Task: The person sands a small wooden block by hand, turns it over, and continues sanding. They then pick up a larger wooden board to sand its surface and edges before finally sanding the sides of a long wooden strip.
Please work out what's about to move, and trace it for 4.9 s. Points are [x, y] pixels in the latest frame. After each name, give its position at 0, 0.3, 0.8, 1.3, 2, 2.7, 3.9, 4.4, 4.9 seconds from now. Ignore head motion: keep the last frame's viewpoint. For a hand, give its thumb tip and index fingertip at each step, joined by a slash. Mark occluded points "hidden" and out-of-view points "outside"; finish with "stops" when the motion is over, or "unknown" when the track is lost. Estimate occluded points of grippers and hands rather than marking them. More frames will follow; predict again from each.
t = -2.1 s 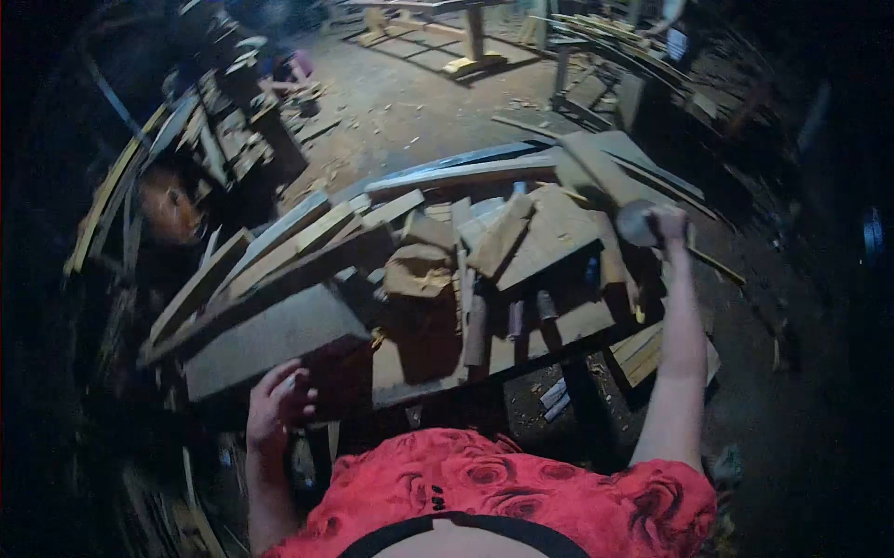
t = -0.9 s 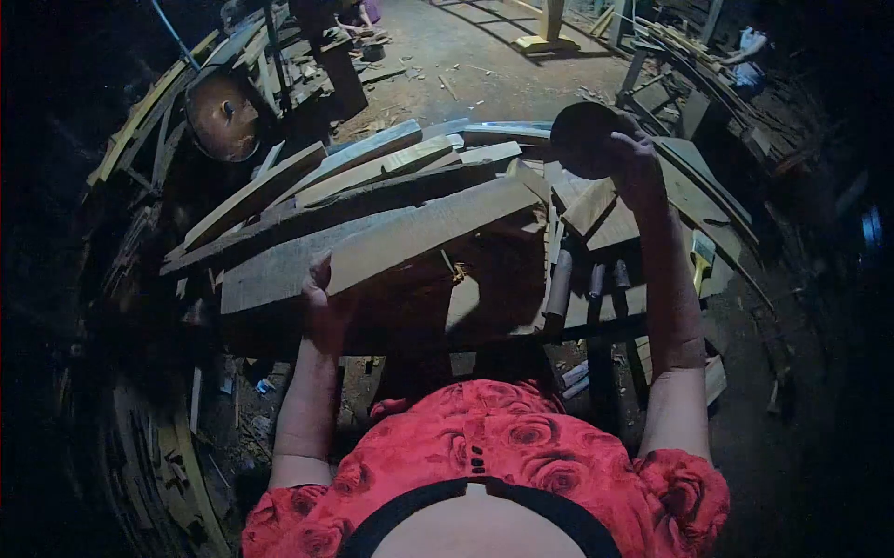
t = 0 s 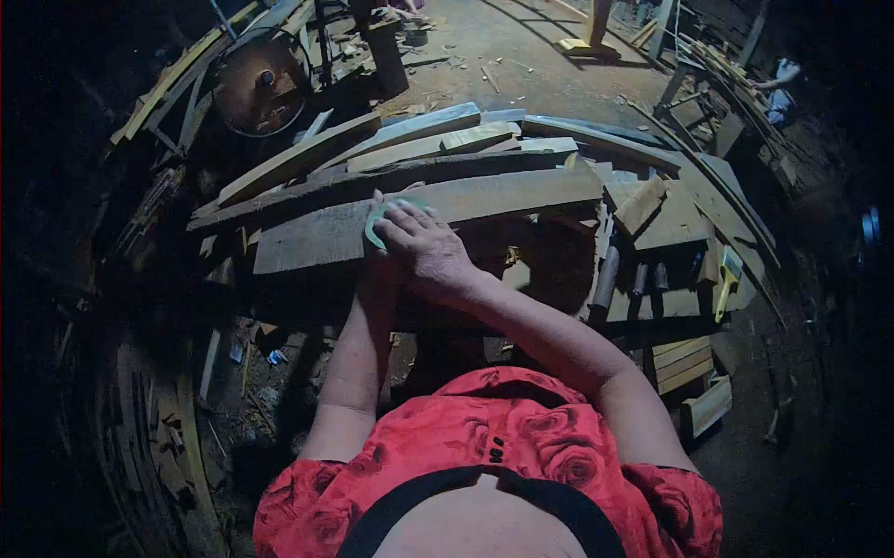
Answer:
round sanding disc with green back: [395, 227] [575, 176] [457, 203] [417, 227] [417, 210] [466, 221] [631, 192] [703, 211] [582, 208]
long flat wooden board: [492, 197] [489, 199] [501, 197] [500, 199] [496, 196] [502, 199] [540, 209] [557, 197] [548, 201]
left hand: [370, 191]/[420, 186] [377, 189]/[422, 186] [378, 191]/[420, 186] [383, 192]/[424, 189] [381, 192]/[419, 188] [384, 192]/[417, 190] [463, 256]/[458, 229] [456, 199]/[468, 191] [443, 176]/[475, 184]
right hand: [410, 247]/[390, 217] [550, 187]/[552, 174] [457, 222]/[456, 197] [441, 241]/[430, 218] [420, 224]/[421, 200] [473, 240]/[472, 211] [639, 187]/[625, 189] [718, 208]/[705, 209] [558, 209]/[558, 199]

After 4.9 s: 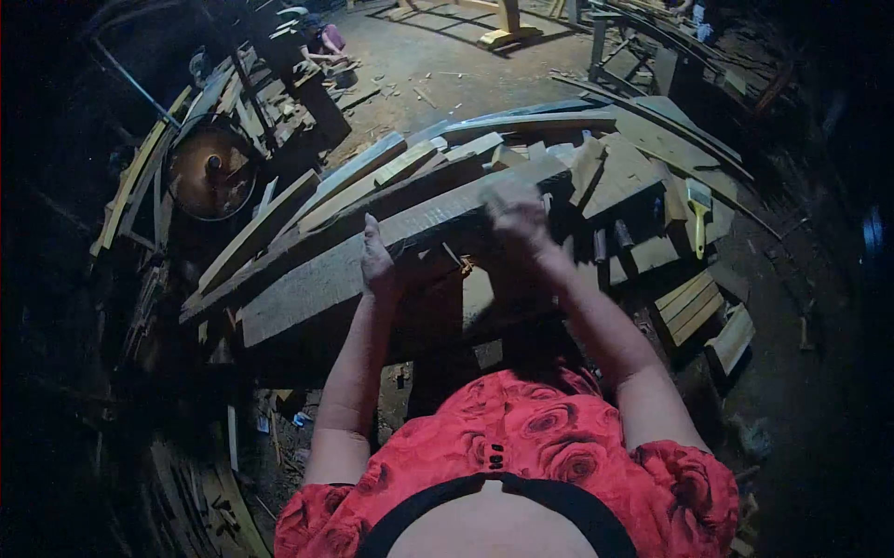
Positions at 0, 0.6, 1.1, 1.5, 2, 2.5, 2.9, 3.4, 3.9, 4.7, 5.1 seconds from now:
round sanding disc with green back: [508, 198] [540, 167] [516, 180] [424, 228] [509, 182] [550, 163] [431, 225] [563, 175] [551, 234] [673, 141] [675, 136]
long flat wooden board: [472, 204] [463, 205] [464, 207] [474, 203] [462, 205] [462, 205] [472, 201] [466, 204] [547, 205] [671, 138] [660, 136]
left hand: [366, 216]/[401, 212] [376, 225]/[382, 220] [377, 229]/[390, 227] [406, 243]/[372, 226] [380, 231]/[379, 225] [362, 223]/[390, 216] [381, 225]/[389, 222] [409, 244]/[395, 226] [459, 244]/[458, 215] [439, 233]/[415, 205] [442, 232]/[417, 205]
right hand: [485, 208]/[484, 198] [515, 172]/[519, 169] [497, 182]/[500, 177] [426, 248]/[420, 225] [487, 187]/[490, 186] [520, 171]/[523, 167] [435, 236]/[434, 223] [578, 165]/[565, 170] [580, 212]/[555, 210] [692, 133]/[684, 135] [689, 126]/[685, 132]

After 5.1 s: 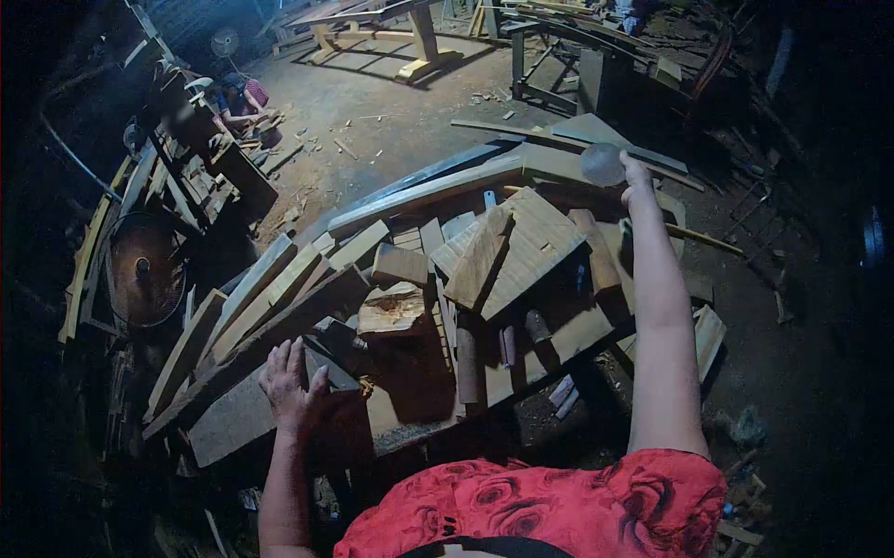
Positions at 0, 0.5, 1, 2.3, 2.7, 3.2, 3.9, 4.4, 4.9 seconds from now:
round sanding disc with green back: [603, 165] [625, 185] [649, 259] hidden [497, 392] [360, 325] [359, 339] [296, 392] [305, 377]
small wooden block with slot: [595, 251] [595, 251] [595, 251] [518, 342] [444, 376] [332, 376] [336, 354] [343, 344] [345, 343]
left hand: [326, 371]/[298, 341] [325, 373]/[302, 343] [323, 371]/[300, 343] [395, 354]/[404, 314] [378, 358]/[402, 324] [323, 405]/[314, 377] [327, 387]/[305, 352] [331, 384]/[317, 357] [333, 384]/[318, 364]
right hand: [619, 151]/[614, 156] [641, 172]/[633, 174] [649, 262]/[645, 247] [553, 392]/[550, 365] [481, 415]/[492, 399] [382, 362]/[372, 335] [364, 353]/[352, 328] [322, 408]/[299, 383] [325, 394]/[304, 367]

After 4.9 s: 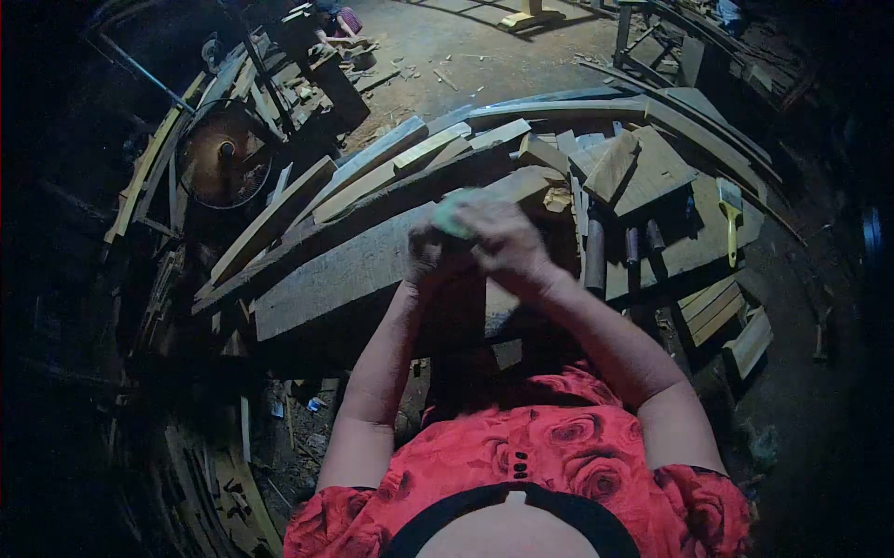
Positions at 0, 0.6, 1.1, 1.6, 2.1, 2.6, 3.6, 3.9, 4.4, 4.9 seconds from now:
round sanding disc with green back: [460, 216] [527, 182] [534, 188] [515, 199] [466, 228] [480, 220] [518, 167] [481, 188] [510, 165] [544, 156]
small wooden block with slot: [500, 198] [493, 205] [495, 204] [494, 204] [499, 197] [495, 198] [485, 183] stops
left hand: [477, 237]/[466, 215] [477, 231]/[465, 207] [482, 235]/[465, 207] [478, 237]/[464, 210] [472, 230]/[463, 209] [479, 239]/[463, 209] [479, 219]/[465, 196] stops
right hand: [476, 238]/[464, 204] [515, 211]/[512, 178] [522, 219]/[518, 188] [501, 225]/[495, 191] [469, 235]/[469, 208] [486, 235]/[479, 205] [495, 185]/[493, 161] [477, 217]/[469, 187] [487, 182]/[485, 157] [527, 171]/[519, 158]

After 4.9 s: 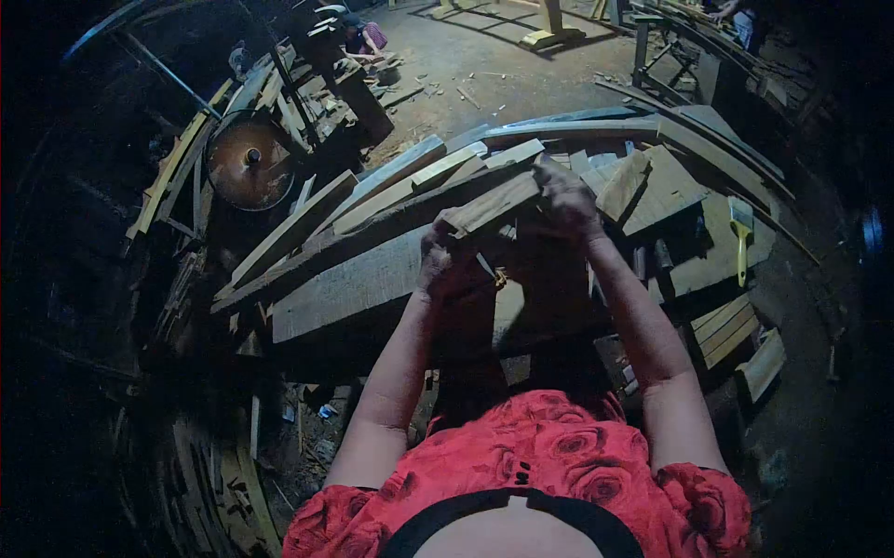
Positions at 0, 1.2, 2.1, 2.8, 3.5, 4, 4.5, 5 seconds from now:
round sanding disc with green back: [552, 176] [495, 219] [482, 231] [526, 188] [565, 184] [465, 229] [470, 228] [458, 230]
small wooden block with slot: [496, 204] [484, 218] [487, 218] [488, 199] [483, 204] [493, 203] [500, 202] [492, 204]
left hand: [484, 241]/[471, 215] [430, 227]/[443, 218] [450, 234]/[449, 220] [449, 218]/[453, 200] [455, 223]/[455, 218] [478, 233]/[467, 222] [476, 237]/[467, 225] [473, 242]/[466, 228]
right hand: [535, 190]/[528, 178] [489, 245]/[480, 216] [494, 254]/[482, 223] [517, 187]/[516, 173] [573, 166]/[563, 168] [466, 245]/[465, 217] [475, 248]/[473, 222] [465, 265]/[453, 230]

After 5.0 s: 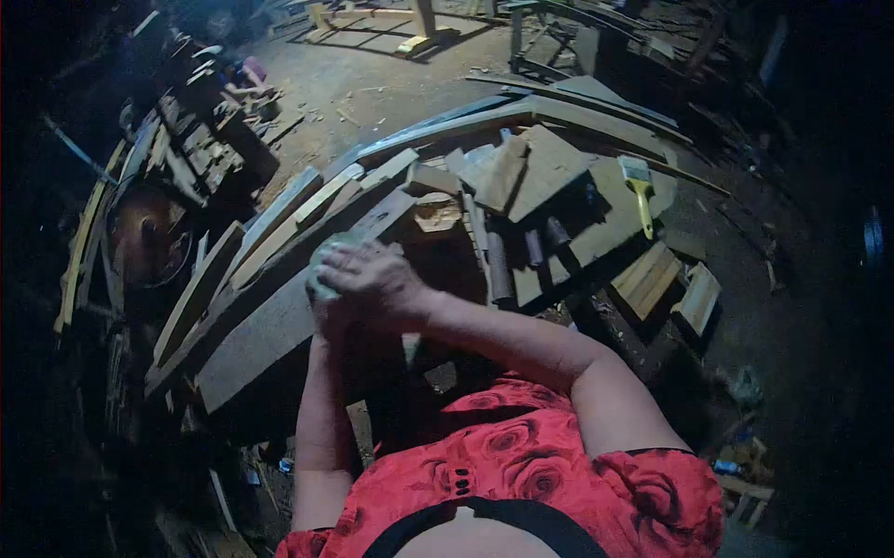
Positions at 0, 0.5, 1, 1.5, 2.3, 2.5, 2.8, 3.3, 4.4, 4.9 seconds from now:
round sanding disc with green back: [337, 264] [413, 199] [407, 239] [609, 188] [571, 228] stops
small wooden block with slot: [370, 226] [364, 232] [361, 255] [617, 149] [610, 178] stops
left hand: [359, 269]/[350, 257] [344, 271]/[333, 251] [354, 273]/[346, 254] [343, 255]/[337, 239] [336, 257]/[333, 242] [337, 257]/[335, 244] [336, 255]/[334, 243] [336, 258]/[333, 244] [343, 257]/[340, 245] [347, 254]/[343, 243]
right hand: [352, 296]/[332, 264] [418, 182]/[406, 188] [388, 278]/[397, 270] [611, 167]/[617, 173] [587, 198]/[580, 209] [589, 199]/[579, 205] [581, 204]/[577, 216] [581, 206]/[582, 223] [582, 209]/[582, 224] [591, 208]/[588, 220]

